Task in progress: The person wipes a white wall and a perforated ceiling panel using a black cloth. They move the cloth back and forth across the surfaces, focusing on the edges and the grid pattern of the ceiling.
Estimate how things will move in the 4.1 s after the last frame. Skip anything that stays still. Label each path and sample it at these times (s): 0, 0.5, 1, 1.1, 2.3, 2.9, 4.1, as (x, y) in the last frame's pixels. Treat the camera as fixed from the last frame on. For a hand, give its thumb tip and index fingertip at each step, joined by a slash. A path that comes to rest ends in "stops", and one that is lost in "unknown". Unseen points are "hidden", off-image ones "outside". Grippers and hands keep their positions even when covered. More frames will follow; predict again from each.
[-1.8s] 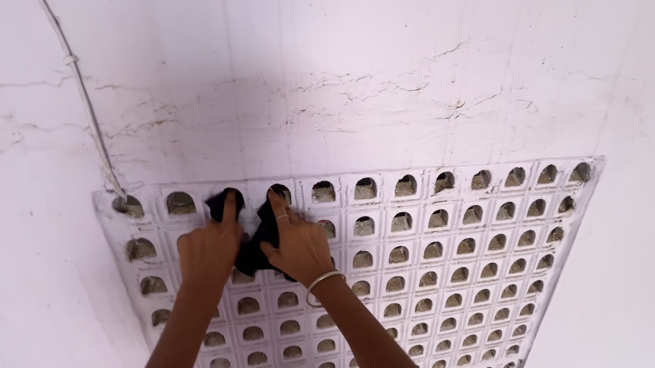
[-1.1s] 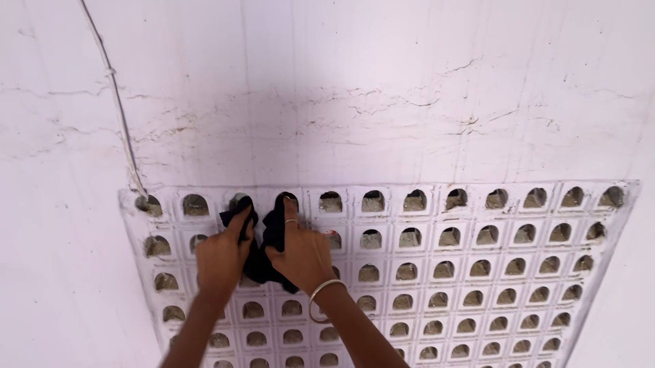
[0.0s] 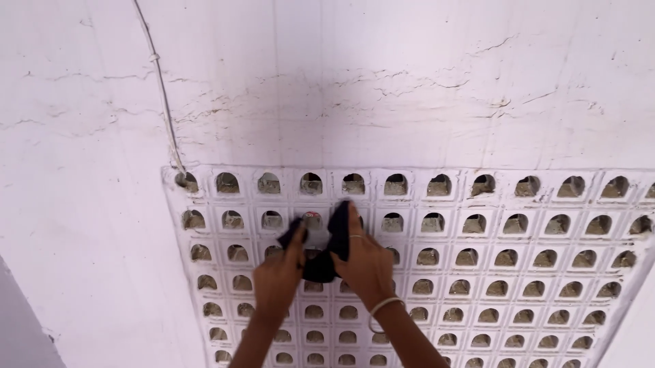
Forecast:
black cloth: (323, 250) (366, 225) (355, 218) (351, 220) (373, 241) (383, 255) (414, 229)
left hand: (295, 251)/(298, 224) (349, 214)/(343, 185) (344, 208)/(335, 183) (337, 219)/(333, 187) (364, 251)/(352, 223) (369, 217)/(360, 214) (360, 200)/(365, 207)
right hand: (334, 254)/(356, 204) (372, 233)/(402, 188) (363, 221)/(386, 187) (364, 225)/(386, 189) (382, 246)/(381, 208) (395, 241)/(394, 246) (486, 203)/(478, 206)

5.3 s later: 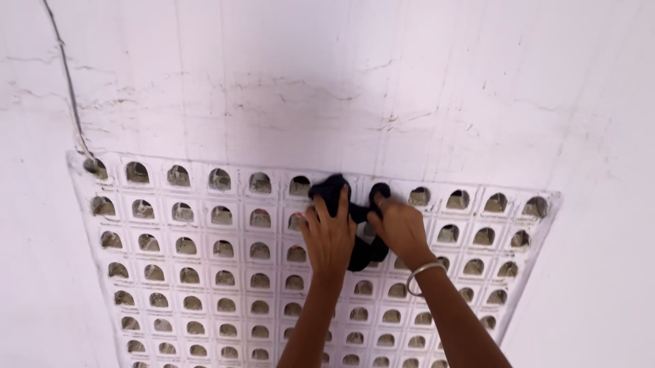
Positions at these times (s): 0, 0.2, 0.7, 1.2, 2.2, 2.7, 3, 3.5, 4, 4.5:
black cloth: (356, 215) (351, 218) (338, 228) (343, 224) (342, 231) (334, 226) (346, 228) (358, 249) (389, 245) (395, 220)
left hand: (350, 217)/(342, 187) (346, 213)/(336, 187) (323, 203)/(325, 179) (333, 196)/(334, 182) (335, 204)/(331, 182) (323, 210)/(317, 177) (348, 206)/(332, 180) (335, 234)/(325, 215) (365, 212)/(361, 191) (376, 195)/(365, 167)
right hand: (371, 214)/(376, 196) (360, 224)/(369, 206) (362, 213)/(369, 198) (356, 216)/(366, 207) (354, 219)/(363, 213) (351, 214)/(360, 206) (358, 213)/(366, 203) (384, 223)/(392, 215) (426, 197)/(424, 202) (422, 196)/(432, 181)

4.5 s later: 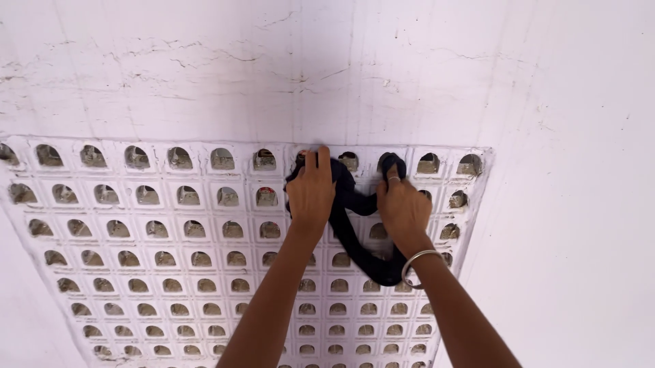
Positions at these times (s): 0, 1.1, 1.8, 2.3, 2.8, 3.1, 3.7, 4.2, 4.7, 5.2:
black cloth: (353, 206) (365, 205) (365, 205) (363, 207) (336, 210) (338, 213) (342, 210) (367, 213) (376, 217) (381, 217)
left hand: (334, 181)/(320, 152) (336, 186)/(323, 151) (335, 184)/(325, 157) (329, 185)/(319, 153) (330, 186)/(321, 162) (330, 190)/(322, 163) (331, 187)/(322, 161) (335, 185)/(324, 151) (348, 205)/(342, 170) (354, 197)/(347, 162)
right hand: (381, 183)/(393, 168) (397, 185)/(406, 184) (387, 171)/(396, 180) (388, 178)/(394, 188) (349, 183)/(359, 177) (347, 179)/(350, 175) (349, 176)/(353, 173) (417, 191)/(422, 185) (414, 165)/(421, 163) (418, 172)/(424, 161)

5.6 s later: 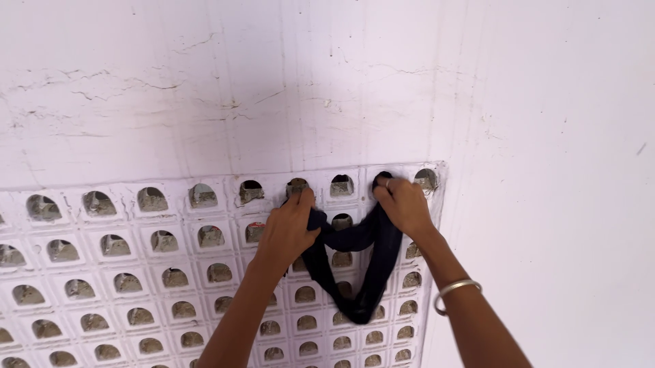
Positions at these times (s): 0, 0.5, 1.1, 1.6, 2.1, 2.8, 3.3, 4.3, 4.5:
black cloth: (352, 240) (354, 233) (364, 225) (360, 223) (358, 226) (359, 257) (353, 268) (345, 266) (345, 283)
left hand: (315, 230)/(307, 202) (315, 224)/(307, 202) (310, 225)/(300, 201) (305, 222)/(297, 201) (305, 223)/(297, 202) (310, 267)/(300, 246) (306, 277)/(296, 258) (308, 285)/(300, 266) (310, 288)/(302, 267)
right hand: (379, 186)/(377, 188) (379, 188)/(381, 179) (413, 201)/(421, 186) (416, 206)/(417, 191) (406, 210)/(409, 191) (425, 224)/(430, 219) (405, 234)/(409, 227) (371, 202)/(382, 198) (370, 215)/(372, 213)

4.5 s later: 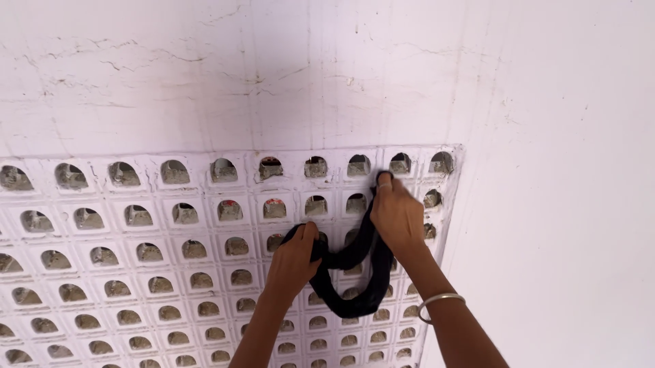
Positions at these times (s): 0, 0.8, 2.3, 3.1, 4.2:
black cloth: (353, 254) (347, 256) (366, 259) (346, 266) (330, 223)
left hand: (319, 256)/(312, 236) (312, 257)/(306, 237) (358, 254)/(346, 214) (346, 272)/(343, 206) (265, 191)/(243, 178)
right hand: (382, 189)/(384, 187) (374, 164)/(377, 173) (375, 214)/(377, 210) (355, 239)/(364, 222) (346, 175)/(356, 165)

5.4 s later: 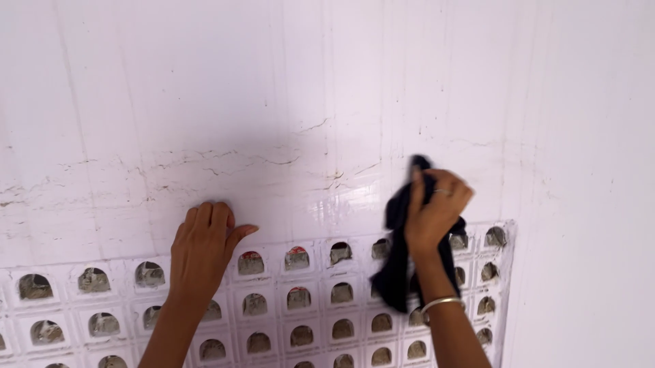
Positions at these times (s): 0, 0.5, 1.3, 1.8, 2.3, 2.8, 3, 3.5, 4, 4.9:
black cloth: (406, 237) (355, 232) (421, 177) (334, 175) (335, 177) (480, 142) (461, 133) (389, 132) (370, 101) (388, 76)
left hand: (254, 225)/(227, 226) (237, 200)/(227, 211) (232, 194)/(228, 197) (242, 158)/(240, 166) (220, 164)/(218, 169) (243, 156)/(239, 164) (367, 161)/(350, 143) (345, 141)/(355, 117) (359, 63)/(373, 53) (272, 57)/(233, 21)
right hand: (420, 171)/(434, 172) (294, 199)/(293, 185) (451, 95)/(464, 97) (290, 147)/(284, 127) (306, 94)/(309, 83) (487, 54)/(501, 54) (454, 56)/(461, 61) (445, 64)/(430, 63) (362, 99)/(387, 49) (351, 35)/outside

